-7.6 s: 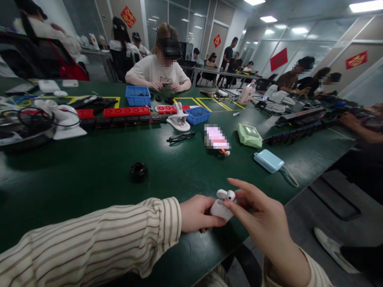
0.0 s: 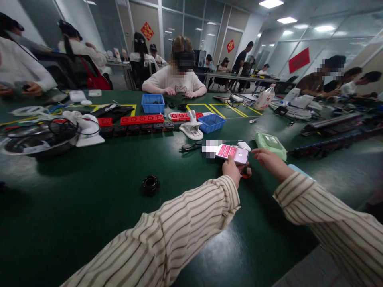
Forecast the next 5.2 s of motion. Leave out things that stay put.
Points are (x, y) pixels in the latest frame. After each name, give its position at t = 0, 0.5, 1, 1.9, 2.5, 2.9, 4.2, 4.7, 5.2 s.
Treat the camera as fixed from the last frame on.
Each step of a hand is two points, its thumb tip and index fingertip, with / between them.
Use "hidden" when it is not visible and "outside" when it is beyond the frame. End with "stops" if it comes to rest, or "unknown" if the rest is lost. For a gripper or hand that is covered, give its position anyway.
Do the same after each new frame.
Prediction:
smartphone with lit screen: (226, 151) (232, 149) (234, 148) (224, 139) (224, 135) (224, 135) (225, 141) stops
cream power bank with orange cable: hidden hidden hidden (231, 152) (234, 151) (236, 151) (244, 146) (251, 148) (251, 148)
left hand: (229, 155)/(238, 154) (230, 149)/(244, 157) (222, 154)/(231, 156) (236, 174)/(234, 163) (222, 145)/(216, 135) (222, 147)/(212, 133) (229, 259)/(235, 245) unknown
right hand: (254, 157)/(247, 153) (233, 161)/(249, 142) (240, 159)/(244, 154) (223, 145)/(249, 130) (226, 157)/(232, 142) (229, 159)/(234, 142) (235, 147)/(241, 140) (222, 138)/(221, 135) (233, 143)/(238, 137)

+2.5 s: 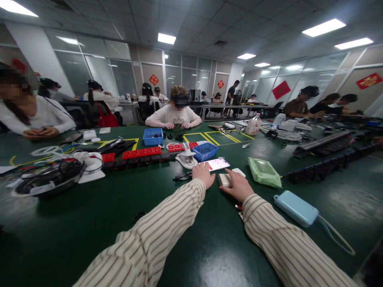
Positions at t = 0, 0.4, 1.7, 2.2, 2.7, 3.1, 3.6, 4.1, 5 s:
smartphone with lit screen: (215, 164) (217, 164) (218, 170) (214, 168) (216, 168) (216, 168) (214, 168) (215, 172) (215, 172)
cream power bank with orange cable: (227, 180) (227, 181) (235, 175) (243, 177) stops
left hand: (215, 174)/(209, 164) (216, 176)/(206, 162) outside unknown
right hand: (221, 187)/(225, 170) (223, 188)/(227, 170) (227, 176)/(232, 168) (215, 167)/(214, 164) (225, 172)/(229, 165) (211, 177)/(224, 162) (213, 176)/(223, 161) (192, 200)/(200, 179) (194, 184)/(202, 170)

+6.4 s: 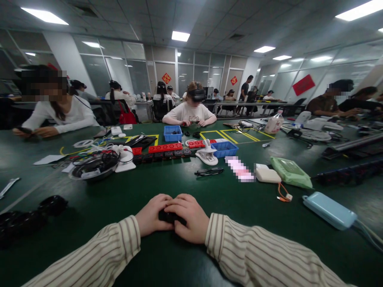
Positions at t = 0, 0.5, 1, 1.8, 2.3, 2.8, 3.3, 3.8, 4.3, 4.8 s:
right hand: (174, 224)/(163, 212) (166, 224)/(174, 204) (166, 230)/(170, 198) (167, 221)/(175, 203) (172, 217)/(175, 196) (174, 221)/(170, 196) (204, 175)/(205, 162) (226, 164)/(240, 154) (227, 164)/(239, 161) (231, 149)/(245, 145)

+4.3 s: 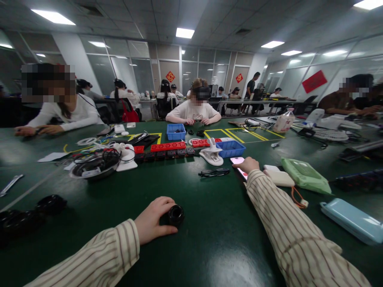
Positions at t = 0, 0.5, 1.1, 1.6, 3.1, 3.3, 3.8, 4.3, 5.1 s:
white earbud charging case: (271, 167) (271, 167) (271, 167) (271, 167) (271, 167) (271, 167) hidden hidden (286, 236)
left hand: (175, 230)/(179, 211) (176, 229)/(178, 211) (173, 232)/(178, 213) (175, 233)/(176, 212) (173, 232)/(175, 214) (172, 233)/(178, 216) (166, 220)/(171, 188) (161, 216)/(170, 187) (300, 223)/(303, 234)
right hand: (233, 165)/(246, 162) (238, 148)/(254, 144) (171, 232)/(160, 222) (162, 228)/(174, 210) (167, 232)/(169, 217) (174, 235)/(161, 221) unknown

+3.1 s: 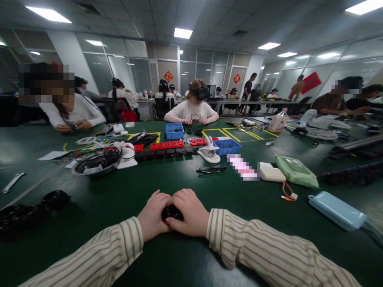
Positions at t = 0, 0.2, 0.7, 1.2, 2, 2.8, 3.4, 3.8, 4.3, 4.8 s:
white earbud charging case: (266, 165) (266, 165) hidden hidden (281, 229) (270, 202) (272, 183) (267, 180) (274, 181) (276, 186)
left hand: (173, 223)/(175, 207) (172, 224)/(177, 208) (167, 210)/(171, 183) (163, 206)/(170, 182) (288, 212)/(291, 222) (273, 196)/(274, 197) (279, 181)/(275, 179) (278, 179)/(278, 180) (280, 181)/(280, 182) (287, 189)/(286, 188)

